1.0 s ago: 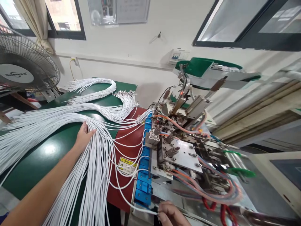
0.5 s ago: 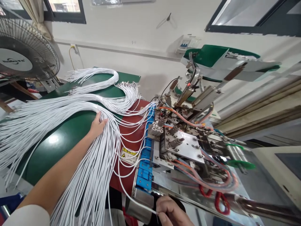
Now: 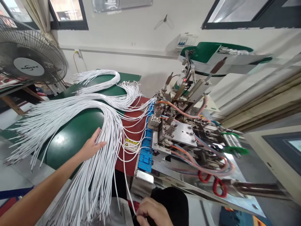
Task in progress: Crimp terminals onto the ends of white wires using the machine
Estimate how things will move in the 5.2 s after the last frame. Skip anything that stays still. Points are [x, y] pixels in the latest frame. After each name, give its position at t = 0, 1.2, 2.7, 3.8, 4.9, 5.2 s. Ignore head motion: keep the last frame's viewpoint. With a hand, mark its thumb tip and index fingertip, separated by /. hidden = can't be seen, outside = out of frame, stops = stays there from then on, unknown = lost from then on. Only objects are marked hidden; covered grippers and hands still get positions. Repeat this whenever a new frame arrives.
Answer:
single white wire: [131, 201] [122, 154] [129, 171] [157, 175] [156, 165] [155, 164]
left hand: [104, 141]/[99, 128] [93, 159]/[93, 143] [122, 168]/[130, 166] [155, 176]/[159, 178] [157, 168]/[154, 175] [157, 165]/[154, 171]
right hand: [138, 213]/[136, 219] [125, 156]/[122, 155] [122, 193]/[122, 179] [166, 181]/[162, 177] [162, 167]/[158, 167] [162, 165]/[157, 164]

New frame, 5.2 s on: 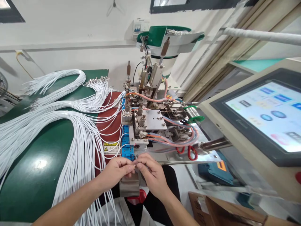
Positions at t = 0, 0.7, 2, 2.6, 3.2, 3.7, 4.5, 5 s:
single white wire: [133, 164] [133, 163] [131, 166] [132, 161] [132, 161] [130, 158] stops
left hand: [135, 165]/[134, 171] [134, 164]/[136, 166] [131, 169]/[133, 174] [132, 163]/[132, 166] [130, 163]/[135, 164] [124, 159]/[128, 162] [123, 160]/[126, 162] [123, 160]/[127, 158]
right hand: [139, 162]/[135, 164] [139, 161]/[136, 164] [138, 166]/[137, 170] [137, 160]/[136, 165] [138, 159]/[138, 164] [138, 157]/[138, 162] [137, 152]/[138, 162] [141, 151]/[141, 160]

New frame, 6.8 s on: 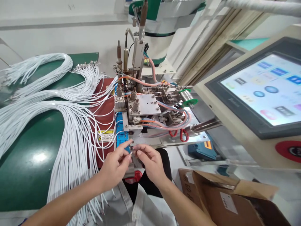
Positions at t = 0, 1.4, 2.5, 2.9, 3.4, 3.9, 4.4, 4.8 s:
single white wire: [130, 153] [127, 151] [126, 150] [127, 150] [128, 153] [126, 150] stops
left hand: [129, 155]/[131, 141] [129, 152]/[129, 154] [126, 150]/[126, 151] [125, 151]/[126, 152] [127, 155]/[129, 156] [127, 151]/[125, 153] stops
right hand: [137, 151]/[135, 150] [132, 149]/[129, 151] [132, 149]/[131, 151] [131, 149]/[131, 153] [133, 153]/[132, 156] [130, 150]/[131, 156] [129, 149]/[129, 151] [129, 148]/[129, 152]

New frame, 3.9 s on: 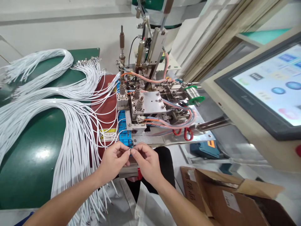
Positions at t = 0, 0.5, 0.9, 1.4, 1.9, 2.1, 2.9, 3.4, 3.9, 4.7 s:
single white wire: [129, 149] [129, 149] [128, 149] [129, 147] [129, 147] [129, 148] [126, 145] [126, 143] stops
left hand: [130, 151]/[128, 153] [132, 152]/[129, 152] [130, 151]/[128, 152] [130, 149]/[128, 150] [130, 149]/[129, 150] [131, 150]/[130, 151] [122, 148]/[126, 145] [122, 144]/[125, 146] stops
right hand: [133, 149]/[134, 156] [133, 148]/[132, 151] [132, 148]/[132, 152] [135, 147]/[134, 150] [133, 147]/[132, 150] [134, 147]/[133, 148] [135, 143]/[134, 147] [136, 142]/[135, 146] [136, 143]/[135, 147] [134, 138]/[137, 147]

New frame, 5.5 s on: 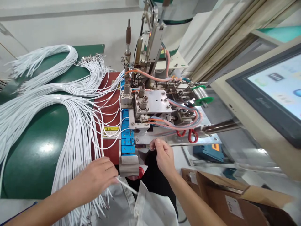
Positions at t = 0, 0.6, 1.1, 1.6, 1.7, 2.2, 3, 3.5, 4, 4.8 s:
single white wire: hidden [139, 148] [136, 147] [136, 146] [135, 146] [136, 146] [135, 149] [133, 146] [135, 147] [130, 144]
right hand: [157, 140]/[152, 149] [144, 147]/[144, 148] [143, 146]/[142, 145] [140, 144]/[140, 148] [140, 144]/[139, 148] [139, 144]/[139, 148] [140, 149]/[140, 153] [138, 147]/[138, 153] [139, 147]/[139, 150] [139, 142]/[139, 146]

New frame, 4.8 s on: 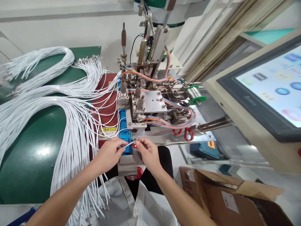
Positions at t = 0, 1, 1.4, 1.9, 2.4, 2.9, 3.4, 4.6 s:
single white wire: [128, 144] [127, 142] [127, 142] [127, 142] [123, 146] [121, 131] stops
single white wire: hidden hidden hidden hidden hidden [126, 178] [136, 153] [132, 147]
left hand: [124, 147]/[130, 146] [120, 143]/[124, 146] [120, 144]/[124, 146] [121, 144]/[122, 145] [117, 151]/[122, 149] [124, 174]/[122, 178] [136, 154]/[136, 155] [130, 149]/[133, 150]
right hand: [136, 141]/[136, 145] [134, 141]/[136, 145] [134, 137]/[136, 145] [135, 136]/[137, 145] [149, 134]/[146, 143] [152, 141]/[148, 151] [141, 152]/[139, 154] [136, 147]/[136, 151]

